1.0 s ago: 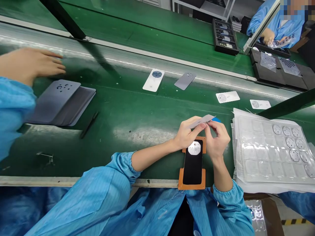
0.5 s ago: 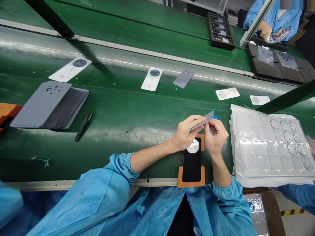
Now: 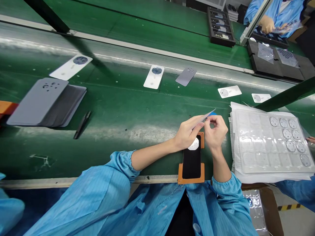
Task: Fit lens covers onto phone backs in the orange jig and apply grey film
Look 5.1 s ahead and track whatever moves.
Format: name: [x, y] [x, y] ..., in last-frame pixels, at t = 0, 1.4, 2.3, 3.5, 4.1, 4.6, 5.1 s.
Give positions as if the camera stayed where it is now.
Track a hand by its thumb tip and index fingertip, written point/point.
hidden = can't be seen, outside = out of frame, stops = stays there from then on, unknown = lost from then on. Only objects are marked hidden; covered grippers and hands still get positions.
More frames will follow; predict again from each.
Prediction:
white phone back with grey inner side: [204, 119] [193, 158] [194, 160] [221, 141] [234, 112] [240, 96] [240, 96]
white phone back with grey inner side: [186, 77] [186, 77] [186, 77] [186, 77] [186, 77] [206, 76] [206, 70]
round white lens cover: [194, 144] hidden hidden hidden [213, 111] hidden hidden
left hand: [201, 123]/[207, 116] [184, 156]/[195, 149] [184, 158]/[191, 149] [205, 142]/[204, 143] [208, 111]/[204, 113] [161, 63]/[163, 70] [170, 76]/[173, 78]
right hand: [210, 120]/[208, 122] [205, 152]/[196, 144] [201, 156]/[193, 142] [225, 146]/[227, 146] [208, 113]/[213, 110] [207, 86]/[213, 85] [209, 66]/[210, 69]

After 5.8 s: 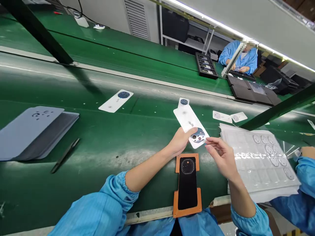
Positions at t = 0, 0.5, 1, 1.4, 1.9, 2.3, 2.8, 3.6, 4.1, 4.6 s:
white phone back with grey inner side: [191, 126] [198, 134] [204, 139] [203, 141] [202, 142] [200, 134] [175, 125] [165, 136] [166, 150] [192, 181]
round white lens cover: [257, 139] [257, 139] [257, 139] [257, 139] [257, 139] [257, 139] [257, 139] [256, 139] [188, 166] hidden
left hand: [199, 127]/[200, 126] [202, 136]/[205, 138] [204, 145]/[211, 135] [204, 145]/[211, 134] [204, 147]/[211, 133] [201, 138]/[205, 135] [176, 124]/[179, 124] [171, 138]/[172, 132] [170, 153]/[173, 152] [184, 180]/[192, 172]
right hand: [208, 147]/[206, 140] [205, 139]/[203, 140] [207, 140]/[205, 141] [206, 139]/[205, 139] [207, 139]/[205, 138] [205, 137]/[204, 139] [213, 144]/[214, 148] [257, 136]/[257, 137] [194, 175]/[184, 172] [201, 177]/[192, 170]

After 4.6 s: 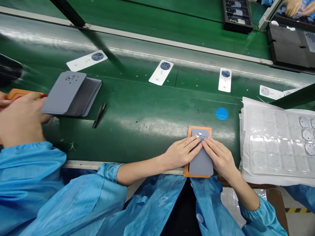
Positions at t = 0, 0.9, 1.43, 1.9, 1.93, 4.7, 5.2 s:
white phone back with grey inner side: [201, 153] [198, 153] [198, 152] [227, 143] [226, 142] [233, 83] [233, 83]
white phone back with grey inner side: [225, 79] [225, 79] [225, 79] [225, 79] [225, 79] [186, 100] [178, 98]
round white lens cover: [311, 149] [311, 149] [311, 149] [311, 149] [311, 149] outside [199, 138]
left hand: [194, 150]/[203, 145] [190, 150]/[197, 145] [190, 164]/[198, 147] [205, 146]/[206, 135] [207, 145]/[207, 137] [188, 110]/[186, 109] [185, 105]/[184, 103]
right hand: [211, 151]/[202, 142] [206, 149]/[199, 136] [207, 163]/[202, 145] [231, 148]/[229, 136] [230, 147]/[227, 135] outside [199, 147]/[194, 141]

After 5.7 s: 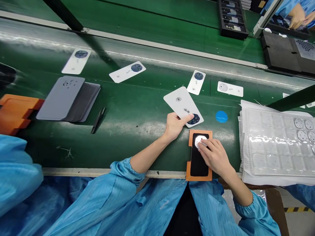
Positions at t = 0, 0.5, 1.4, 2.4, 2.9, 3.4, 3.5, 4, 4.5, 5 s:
white phone back with grey inner side: [184, 107] [192, 113] [200, 124] [203, 157] [202, 157] [201, 155] [201, 155] [230, 141] [216, 86] [212, 80]
white phone back with grey inner side: [196, 83] [196, 83] [196, 83] [196, 83] [196, 83] [196, 83] [196, 83] [196, 83] [218, 86] [226, 87]
round white lens cover: [200, 142] [200, 142] [200, 142] hidden hidden hidden hidden [213, 141] [200, 90] [206, 82]
left hand: [194, 116]/[192, 114] [198, 120]/[199, 125] [200, 130]/[204, 122] [196, 157]/[205, 150] [194, 151]/[198, 146] [191, 156]/[198, 149] [190, 159]/[198, 150] [204, 141]/[204, 139] [197, 94]/[193, 96] [230, 90]/[220, 77]
right hand: [201, 149]/[197, 145] [207, 135]/[204, 132] [205, 123]/[202, 124] [212, 155]/[203, 147] [210, 150]/[202, 142] [211, 159]/[203, 144] [211, 160]/[203, 145] [228, 144]/[222, 136] [221, 126]/[219, 116] [292, 150]/[291, 146]

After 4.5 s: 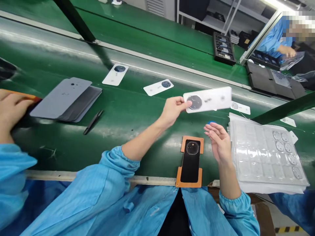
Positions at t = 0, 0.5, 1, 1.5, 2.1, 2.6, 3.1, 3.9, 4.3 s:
white phone back with grey inner side: [213, 101] [216, 102] [218, 102] [224, 102] [188, 108] [182, 115] [177, 116] [189, 128] [194, 130]
round white lens cover: [194, 102] [200, 96] stops
round white lens cover: [280, 146] [280, 146] [280, 146] [283, 147] [192, 148] stops
left hand: [192, 105]/[188, 106] [220, 104]/[213, 93] [228, 95]/[224, 92] [225, 107]/[222, 99] [177, 102]/[180, 103] [184, 121]/[184, 114] [184, 118]/[181, 114] [192, 129]/[196, 125] [197, 135]/[198, 126]
right hand: [211, 133]/[210, 125] [270, 157]/[270, 154] [285, 153]/[286, 153] [284, 142]/[287, 145] [197, 155]/[189, 150] [197, 155]/[189, 151] [197, 152]/[191, 150] [198, 128]/[196, 129] [199, 129]/[196, 131]

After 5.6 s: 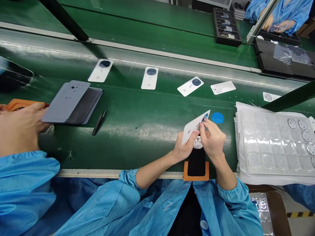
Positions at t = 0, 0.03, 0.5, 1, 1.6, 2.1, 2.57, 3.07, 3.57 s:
white phone back with grey inner side: [195, 127] [196, 127] [198, 127] [189, 135] [199, 156] [198, 157] [197, 162] [197, 166] [223, 139]
round white lens cover: [198, 142] [198, 142] [198, 142] [198, 142] hidden hidden hidden hidden [207, 141]
left hand: [198, 132]/[201, 127] [199, 133]/[201, 127] [197, 130]/[200, 123] [185, 139]/[192, 130] [190, 152]/[196, 145] [190, 157]/[197, 146] [187, 162]/[197, 153] [186, 170]/[195, 159] [202, 142]/[199, 145]

